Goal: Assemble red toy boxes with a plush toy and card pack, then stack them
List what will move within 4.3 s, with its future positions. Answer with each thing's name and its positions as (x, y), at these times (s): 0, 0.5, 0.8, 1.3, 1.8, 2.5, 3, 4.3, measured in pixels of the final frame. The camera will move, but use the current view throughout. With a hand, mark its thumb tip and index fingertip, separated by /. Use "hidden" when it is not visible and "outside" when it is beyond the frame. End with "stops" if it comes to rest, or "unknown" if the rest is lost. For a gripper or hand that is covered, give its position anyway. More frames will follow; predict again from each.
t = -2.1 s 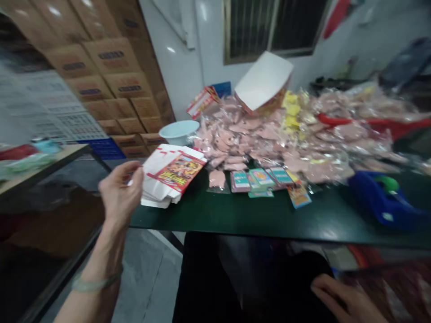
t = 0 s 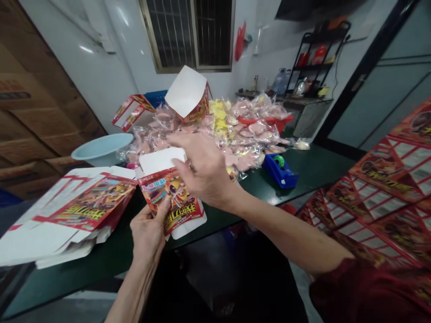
red printed toy box: (172, 196) (171, 199) (172, 202) (174, 195) (173, 202) (169, 212) (169, 216) (180, 202)
left hand: (170, 200)/(168, 198) (174, 210)/(167, 203) (173, 214)/(167, 212) (167, 202)/(142, 184) (149, 191)/(143, 182) (134, 214)/(153, 204) (149, 207)/(161, 204) (173, 200)/(174, 190)
right hand: (179, 162)/(169, 152) (186, 191)/(196, 175) (186, 196)/(190, 171) (197, 186)/(189, 187) (194, 193)/(192, 191) (193, 197)/(184, 191) (185, 198)/(181, 197) (205, 193)/(201, 180)

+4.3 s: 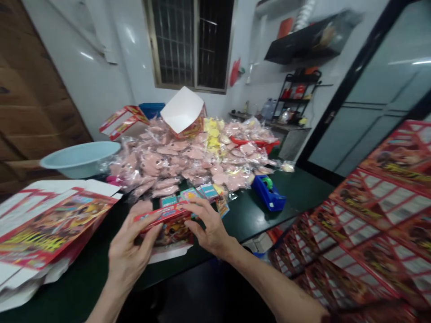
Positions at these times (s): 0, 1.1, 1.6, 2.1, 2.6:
left hand: (159, 227)/(161, 215) (164, 221)/(159, 212) (166, 225)/(160, 215) (161, 228)/(161, 221) (164, 235)/(153, 224)
right hand: (195, 219)/(192, 205) (282, 181)/(282, 182) (279, 198)/(279, 198) (240, 224)/(239, 216) (174, 225)/(196, 195)

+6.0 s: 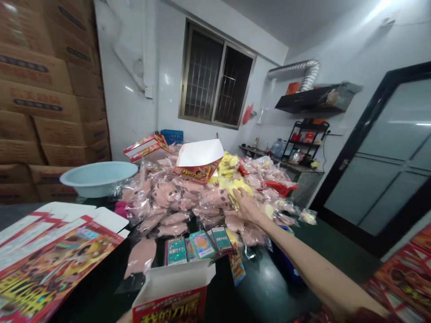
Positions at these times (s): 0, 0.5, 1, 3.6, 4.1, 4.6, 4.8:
red printed toy box: hidden (176, 308) (192, 318) hidden outside outside outside
yellow plush toy in clear bag: (239, 191) (249, 197) (217, 272) hidden hidden hidden hidden
orange and blue card packs: (236, 266) (236, 266) (236, 266) (236, 266) (241, 260) (245, 303) (248, 280)
right hand: (233, 208)/(236, 193) (257, 197)/(252, 191) (236, 259)/(239, 267) (251, 220)/(243, 214) (242, 266)/(243, 269) outside (260, 298)/(269, 279)

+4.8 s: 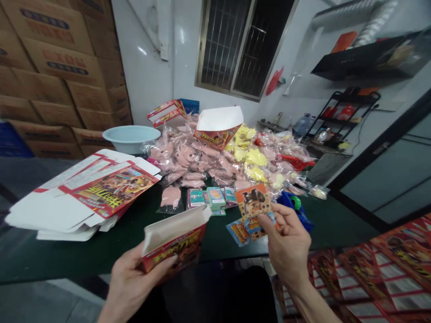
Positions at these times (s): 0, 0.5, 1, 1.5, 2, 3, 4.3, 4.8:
red printed toy box: (176, 244) (194, 256) (196, 261) (188, 251) (191, 220) (182, 231) (180, 232) (182, 228)
orange and blue card packs: (253, 214) (212, 219) (201, 244) hidden hidden hidden hidden hidden
left hand: (174, 259)/(170, 246) (192, 266)/(195, 245) (193, 281)/(197, 257) (203, 265)/(202, 245) (185, 230)/(176, 209) (172, 214)/(168, 212) (168, 216)/(181, 215) (176, 235)/(179, 219)
right hand: (262, 217)/(270, 208) (230, 222)/(237, 207) (232, 235)/(211, 227) (214, 256)/(195, 245) (210, 214)/(218, 200) (212, 214)/(204, 209) (205, 223)/(199, 219) (205, 230)/(200, 218)

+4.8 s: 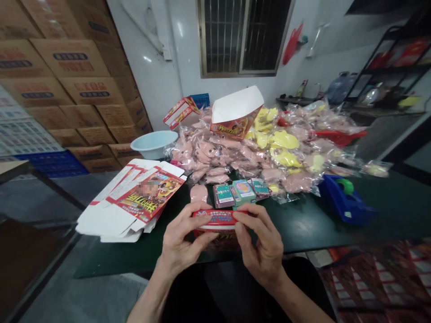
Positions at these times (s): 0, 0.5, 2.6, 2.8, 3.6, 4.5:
red printed toy box: (215, 229) (225, 231) hidden (223, 219) (229, 222) (231, 234)
left hand: (210, 235)/(211, 221) (220, 230)/(217, 222) unknown
right hand: (240, 229)/(234, 218) (251, 228)/(252, 209) (360, 206)/(359, 207) (355, 214)/(354, 217) (239, 217)/(251, 198) (244, 238)/(243, 218)

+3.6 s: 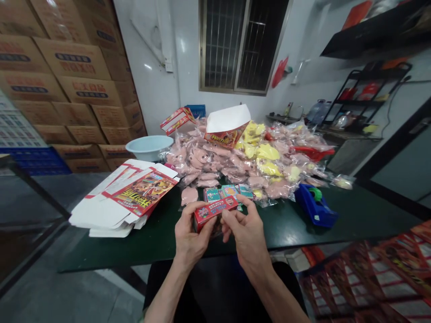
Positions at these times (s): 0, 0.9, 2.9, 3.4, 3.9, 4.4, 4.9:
red printed toy box: (215, 215) (216, 228) hidden hidden outside outside (378, 193)
red display carton with white interior: (227, 127) (227, 127) (402, 149) (376, 186) (379, 192) (360, 194) hidden
left hand: (211, 218)/(203, 205) (212, 207)/(213, 201) outside outside (407, 240)/(393, 228) (363, 228)/(359, 223) unknown
right hand: (224, 210)/(235, 197) (228, 233)/(228, 216) unknown

